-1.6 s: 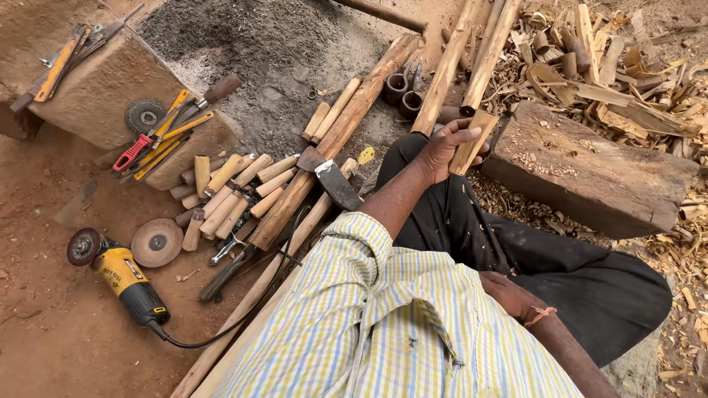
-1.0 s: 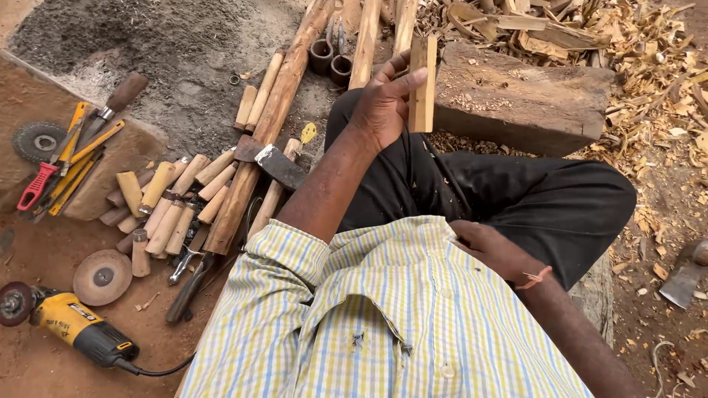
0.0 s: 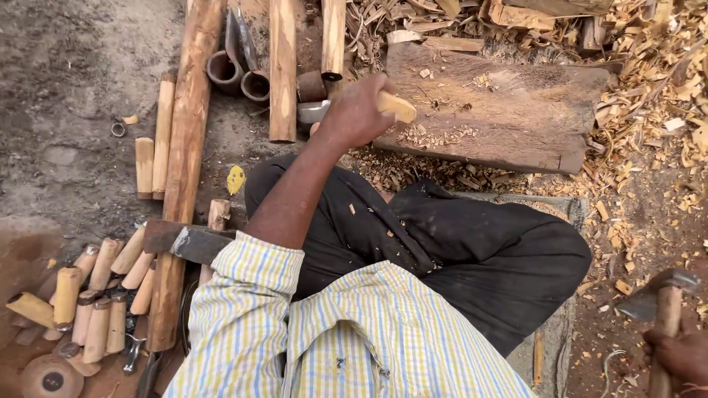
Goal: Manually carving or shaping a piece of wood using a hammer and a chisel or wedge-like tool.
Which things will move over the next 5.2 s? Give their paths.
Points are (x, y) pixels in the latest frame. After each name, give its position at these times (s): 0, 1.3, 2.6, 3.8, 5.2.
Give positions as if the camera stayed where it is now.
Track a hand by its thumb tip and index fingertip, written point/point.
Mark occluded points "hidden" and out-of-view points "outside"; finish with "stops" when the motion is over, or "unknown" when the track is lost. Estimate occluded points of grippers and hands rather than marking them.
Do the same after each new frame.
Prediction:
adze hammer with wooden handle: (667, 315) (455, 137) (613, 139) (435, 127) (465, 138)
left hand: (390, 113)/(391, 85) (400, 73)/(410, 86) (402, 79)/(404, 90) (408, 81)/(408, 92) (407, 67)/(412, 78)
right hand: (643, 331)/(658, 321) (441, 180)/(446, 97) (484, 161)/(517, 72) (437, 160)/(456, 75) (436, 166)/(455, 87)

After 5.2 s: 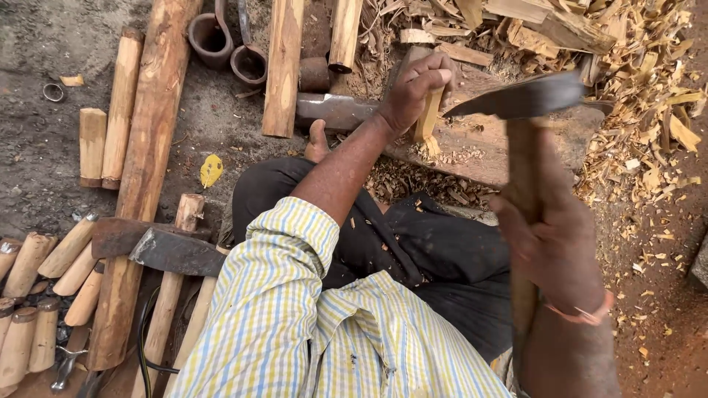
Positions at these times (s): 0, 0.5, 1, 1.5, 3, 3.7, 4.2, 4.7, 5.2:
adze hammer with wooden handle: (525, 171) (517, 169) (496, 181) (462, 174) (692, 215) (481, 168) (484, 164) (467, 174) (472, 179)
left hand: (449, 71)/(449, 84) (448, 73)/(446, 85) (448, 65)/(450, 79) (445, 56)/(447, 72) (460, 74)/(448, 87) (458, 68)/(450, 83) (458, 62)/(448, 79) (455, 57)/(447, 74) (453, 52)/(445, 67)
right hand: (501, 201)/(553, 129) (493, 197)/(537, 125) (472, 208)/(504, 144) (448, 214)/(472, 160) (504, 210)/(551, 139) (466, 206)/(493, 143) (469, 206)/(500, 139) (456, 218)/(475, 155) (471, 212)/(483, 153)

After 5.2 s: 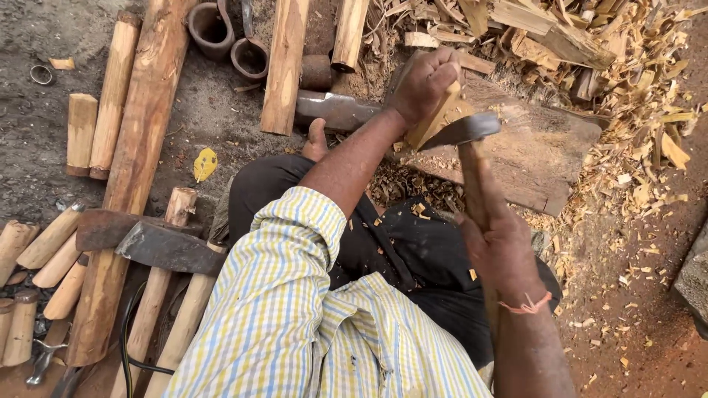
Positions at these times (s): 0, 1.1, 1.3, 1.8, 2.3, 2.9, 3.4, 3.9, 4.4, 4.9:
adze hammer with wooden handle: (475, 182) (474, 180) (590, 179) (675, 184) (662, 185) (579, 180) (645, 181) (613, 171) (609, 168) (624, 172)
left hand: (458, 60)/(448, 74) (460, 80)/(457, 95) (457, 80)/(454, 91) (461, 85)/(457, 95) (458, 84)/(455, 93) (450, 79)/(446, 87) (452, 78)/(446, 84) (451, 72)/(445, 81) (446, 69)/(441, 78) (452, 69)/(445, 79)
right hand: (471, 215)/(488, 157) (465, 225)/(491, 163) (539, 226)/(628, 168) (583, 245)/outside (574, 243)/(682, 177) (540, 231)/(620, 173) (523, 225)/(584, 163) (556, 217)/(660, 164) (543, 214)/(621, 152) (558, 226)/(669, 195)

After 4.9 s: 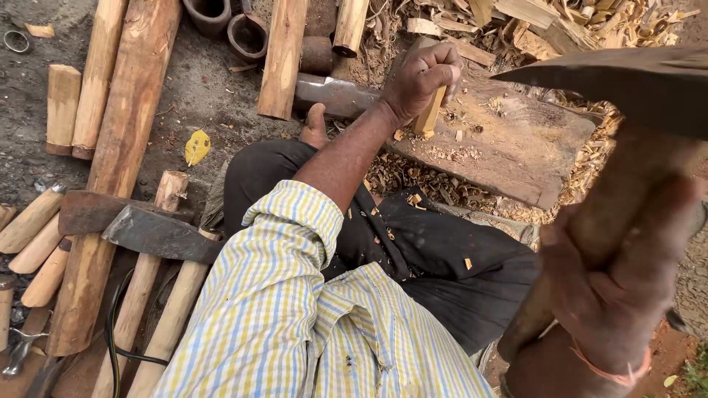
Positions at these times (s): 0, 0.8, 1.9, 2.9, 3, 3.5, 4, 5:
short pale wooden piece: (430, 108) (441, 113) (382, 77) (382, 87) (398, 94) (425, 128) (426, 129) (422, 124)
adze hammer with wooden handle: (628, 182) (479, 170) (443, 136) (423, 155) (437, 154) (545, 192) (519, 181) (494, 175)
left hand: (454, 69)/(445, 79) (467, 68)/(462, 83) (392, 47)/(382, 60) (380, 36)/(384, 61) (404, 44)/(408, 62) (452, 95)/(445, 107) (457, 97)/(443, 106) (455, 85)/(445, 95)
right hand: (558, 234)/(674, 208) (459, 216)/(492, 165) (436, 190)/(448, 133) (421, 211)/(426, 158) (440, 206)/(445, 153) (505, 230)/(576, 179) (492, 216)/(547, 160) (506, 218)/(577, 165)

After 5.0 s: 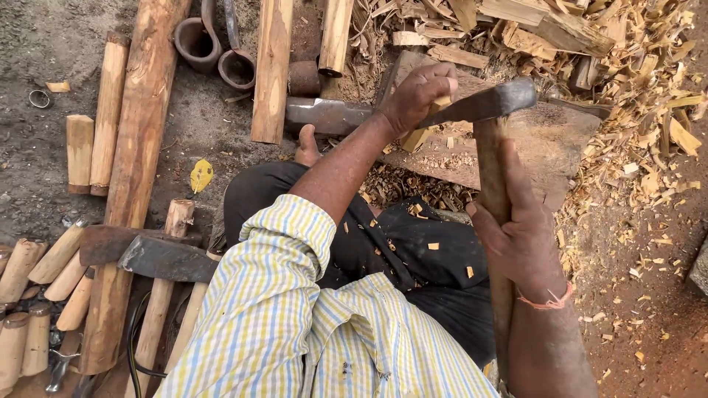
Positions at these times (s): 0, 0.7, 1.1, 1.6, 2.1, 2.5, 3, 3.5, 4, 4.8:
adze hammer with wooden handle: (493, 171) (570, 177) (523, 167) (486, 170) (569, 191) (657, 209) (598, 196) (465, 180) (542, 182) (613, 178)
left hand: (453, 82)/(444, 94) (451, 75)/(445, 89) (452, 79)/(444, 92) (456, 77)/(449, 95) (456, 89)/(452, 101) (461, 84)/(450, 95) (461, 78)/(449, 90) (439, 69)/(441, 86) (435, 86)/(433, 97) (447, 86)/(441, 96)
right hand: (512, 215)/(579, 153) (531, 219)/(610, 153) (495, 204)/(545, 133) (465, 205)/(500, 139) (525, 232)/(609, 171) (536, 227)/(623, 159) (540, 234)/(649, 178) (451, 225)/(477, 167) (502, 228)/(567, 167) (550, 240)/(638, 169)

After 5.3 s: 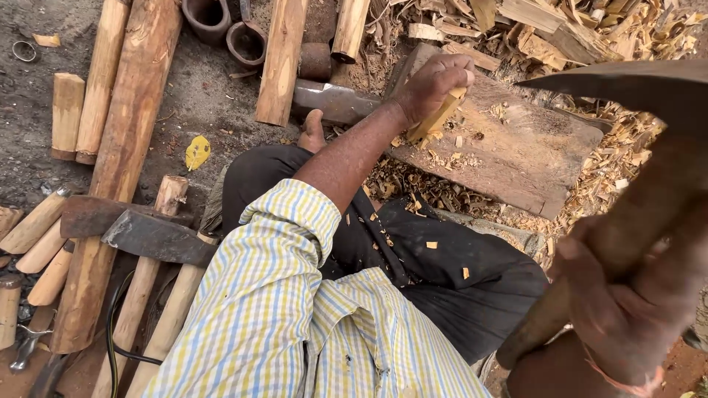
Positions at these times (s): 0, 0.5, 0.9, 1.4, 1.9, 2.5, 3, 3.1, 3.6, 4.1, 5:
adze hammer with wooden handle: (653, 193) (561, 184) (464, 182) (468, 177) (503, 179) (643, 186) outside (618, 182) (575, 179) (531, 175) (570, 196)
right hand: (576, 245)/(694, 195) (522, 238)/(600, 176) (451, 225)/(478, 168) (456, 220)/(488, 166) (478, 230)/(521, 164) (563, 235)/(681, 180) (597, 237)/outside (550, 227)/(657, 162) (531, 223)/(609, 166) (486, 211)/(533, 145) (524, 236)/(600, 182)

